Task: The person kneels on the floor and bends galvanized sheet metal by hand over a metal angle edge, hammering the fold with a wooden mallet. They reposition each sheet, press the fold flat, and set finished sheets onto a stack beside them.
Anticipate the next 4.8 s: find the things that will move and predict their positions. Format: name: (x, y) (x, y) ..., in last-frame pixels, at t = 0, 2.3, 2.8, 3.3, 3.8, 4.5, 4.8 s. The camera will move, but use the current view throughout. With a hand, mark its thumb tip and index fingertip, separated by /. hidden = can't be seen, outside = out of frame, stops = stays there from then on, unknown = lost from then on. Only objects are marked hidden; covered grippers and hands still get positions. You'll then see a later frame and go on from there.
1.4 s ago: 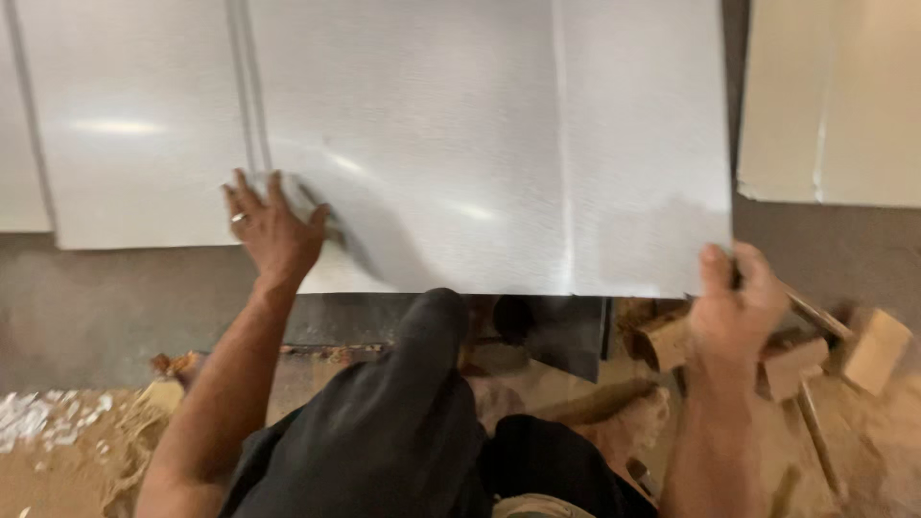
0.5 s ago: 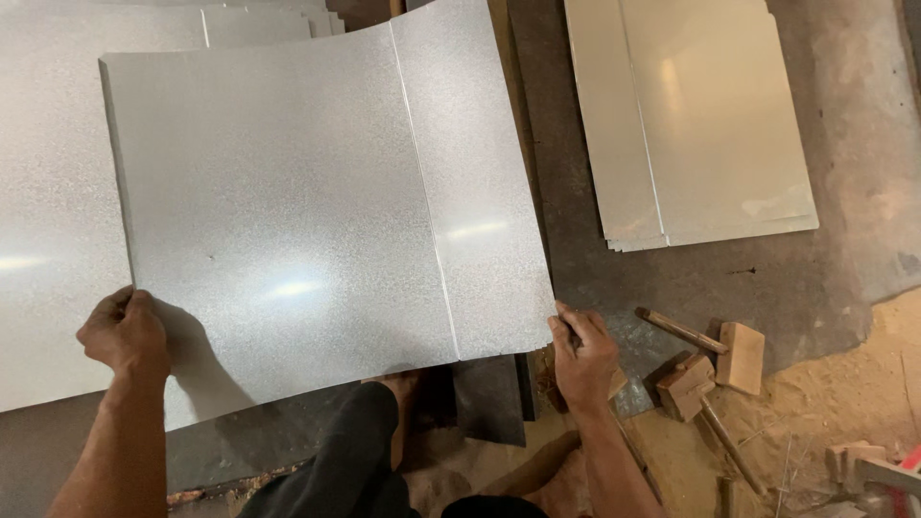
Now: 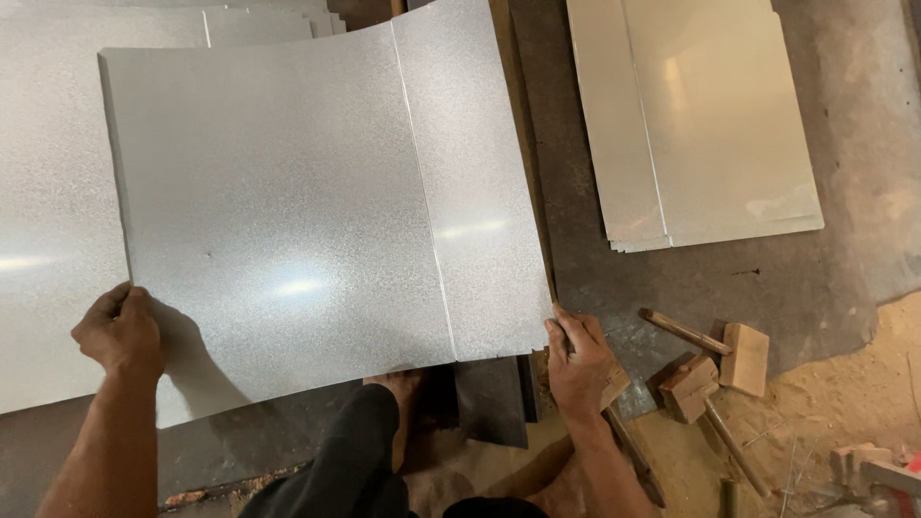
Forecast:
galvanized metal sheet: (328, 206) (360, 307) (354, 296) (320, 196) (316, 186) (289, 202) (286, 204)
wooden mallet with dark handle: (616, 400) (537, 335) (736, 378) (579, 310) (781, 354) (577, 59) (528, 44)
left hand: (141, 294)/(135, 288) (483, 264)/(477, 239) (481, 267)/(487, 248) (474, 263)/(485, 245) (475, 270)/(484, 249) (494, 160)/(485, 116) (493, 157)/(486, 116)
right hand: (550, 323)/(555, 307) (564, 423)/(585, 424) (630, 414)/(610, 421) (601, 389)/(594, 395) (666, 373)/(651, 386) (573, 160)/(561, 187) (543, 131)/(538, 162)

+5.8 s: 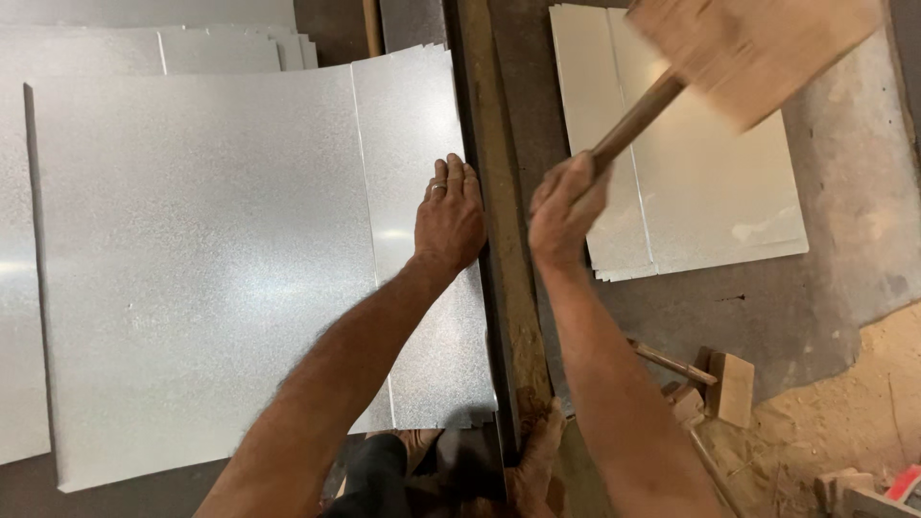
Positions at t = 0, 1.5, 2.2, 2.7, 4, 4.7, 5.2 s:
galvanized metal sheet: (259, 266) (291, 256) (298, 248) (296, 246) (323, 255) (287, 267) (283, 323)
wooden mallet with dark handle: (712, 65) (514, 169) (549, 288) (613, 376) (541, 224) (643, 376) (562, 394)
left hand: (470, 202)/(461, 163) (458, 323)/(442, 222) (445, 315)/(436, 218) (433, 311)/(432, 220) (443, 326)/(431, 226) (428, 318)/(457, 272) (420, 402)/(469, 403)
right hand: (562, 154)/(558, 162) (534, 250)/(541, 269) (548, 370)/(556, 379) (572, 416)/(563, 418) (548, 247)/(537, 250) (540, 383)/(546, 385) (567, 488)/(567, 498)

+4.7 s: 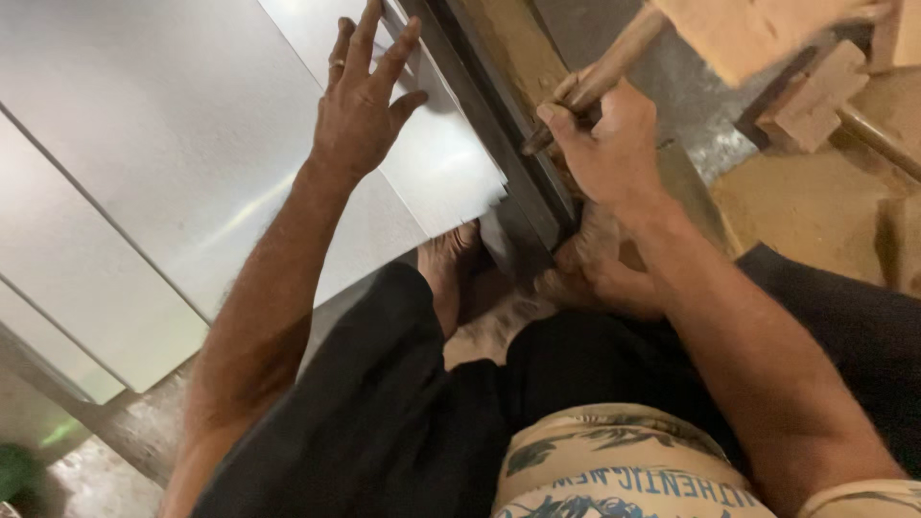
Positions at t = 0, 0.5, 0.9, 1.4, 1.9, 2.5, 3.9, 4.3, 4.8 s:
galvanized metal sheet: (230, 122) (238, 175) (247, 174) (248, 167) (263, 144) (257, 189) (278, 149) (271, 154) (266, 149)
wooden mallet with dark handle: (698, 22) (604, 118) (580, 124) (703, 167) (580, 106) outside outside outside outside
left hand: (424, 110)/(413, 30) (449, 201)/(492, 179) (445, 202)/(492, 181) (447, 207)/(493, 184) (445, 211)/(492, 183) (323, 140)/(323, 87) outside outside outside
right hand: (548, 113)/(561, 112) (643, 223)/(653, 235) (633, 231)/(649, 235) (647, 208)/(649, 185) (601, 211)/(601, 217) (663, 30)/(669, 36) outside outside outside

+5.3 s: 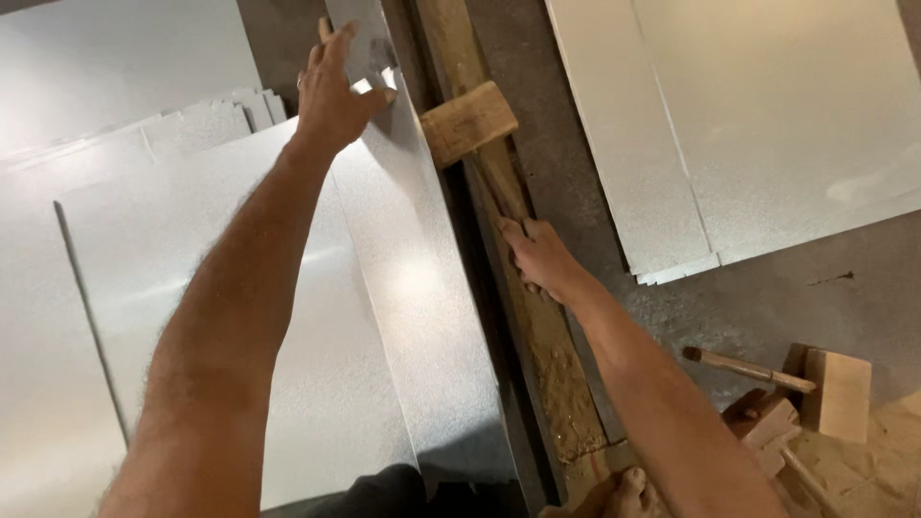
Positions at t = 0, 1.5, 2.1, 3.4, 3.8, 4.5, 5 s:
galvanized metal sheet: (295, 331) (278, 298) (283, 286) (293, 292) stops
wooden mallet with dark handle: (472, 137) (492, 286) (547, 378) (541, 103) (616, 94) (704, 205) (631, 261)
left hand: (397, 104)/(376, 53) (464, 317)/(436, 222) (453, 317)/(428, 223) (461, 331)/(435, 234) (459, 336)/(431, 238) (462, 331)/(433, 229) (456, 322)/(429, 224)
right hand: (506, 227)/(504, 241) (546, 367)/(572, 372) (582, 477)/(603, 478) (542, 180)/(525, 213) (533, 152)/(516, 178) (584, 260)/(563, 274) (601, 358)/(587, 369)

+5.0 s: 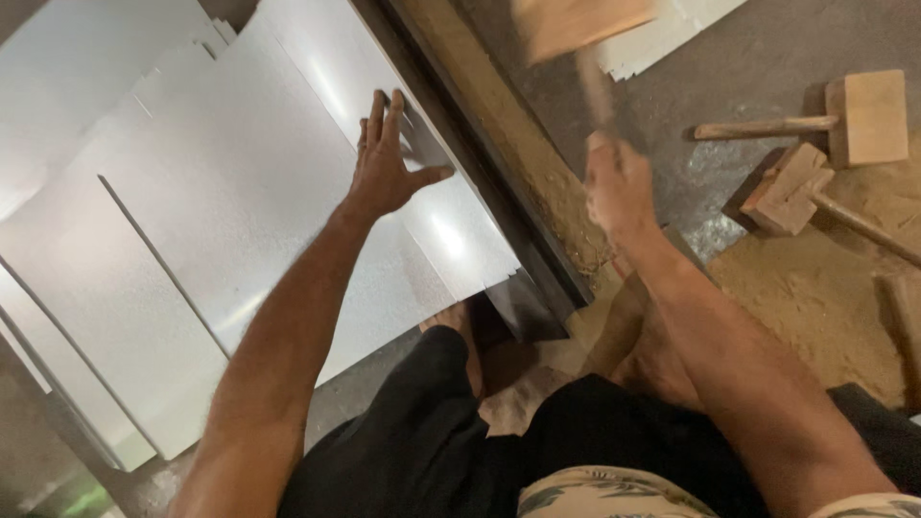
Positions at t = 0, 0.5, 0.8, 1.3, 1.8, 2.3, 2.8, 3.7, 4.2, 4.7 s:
galvanized metal sheet: (295, 180) (295, 189) (295, 186) (288, 182) (294, 182) (293, 186) (292, 180) (343, 193) (313, 189) (240, 220)
wooden mallet with dark handle: (583, 32) (556, 183) (555, 224) (694, 98) (537, 47) (435, 25) outside (608, 223) (627, 238) (655, 261)
left hand: (451, 179)/(393, 90) (443, 179)/(389, 94) (441, 178)/(391, 91) (447, 183)/(390, 94) (454, 188)/(397, 97) (458, 191)/(400, 99) (459, 192)/(403, 103) (341, 337)/(309, 332) (281, 391)/(268, 383) (195, 360)/(199, 391)
right hand: (585, 147)/(580, 171) (649, 226)/(631, 255) (661, 251)/(642, 279) (607, 188)/(590, 216) (563, 136)/(558, 164) (510, 90)/(516, 128) (489, 14)/(487, 54) (650, 254)/(676, 262) (578, 251)/(586, 234) (508, 274)/(503, 241)

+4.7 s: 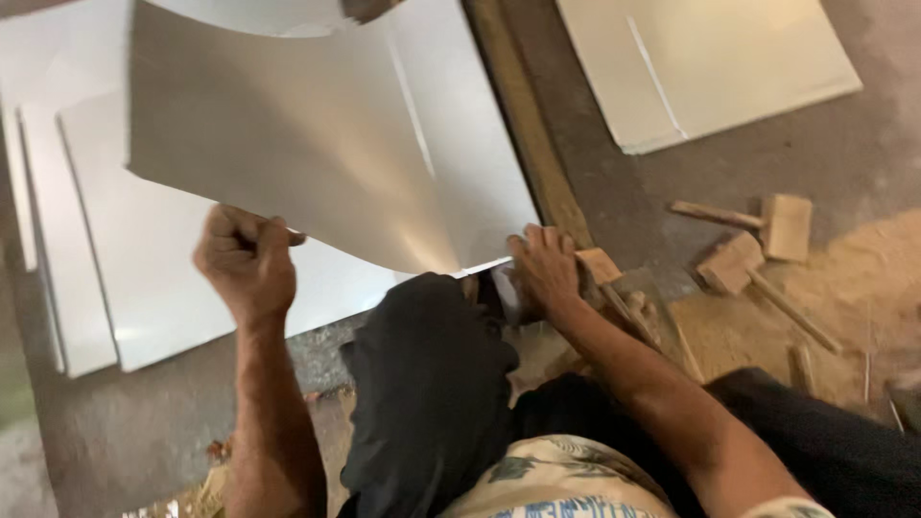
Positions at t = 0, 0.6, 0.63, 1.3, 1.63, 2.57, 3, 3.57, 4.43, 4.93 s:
galvanized metal sheet: (338, 137) (374, 103) (370, 100) (633, 82) (583, 101) hidden hidden hidden (607, 191) (568, 169)
pale wooden mallet: (770, 224) (770, 224) (770, 224) (770, 224) (770, 224) (583, 253) (552, 204) (569, 226) (578, 161) (558, 210)
left hand: (270, 218)/(265, 241) (312, 117)/(300, 136) (316, 111)/(306, 133) (517, 161)/(531, 139) (493, 170)/(501, 158) unknown
right hand: (511, 271)/(515, 241) (490, 263)/(502, 237) (488, 262)/(502, 234) (538, 211)/(545, 201) (680, 200)/(689, 206) (592, 288)/(602, 292) (573, 246)/(587, 262) (587, 259)/(594, 270) (575, 196)/(569, 222) (581, 244)/(576, 259)

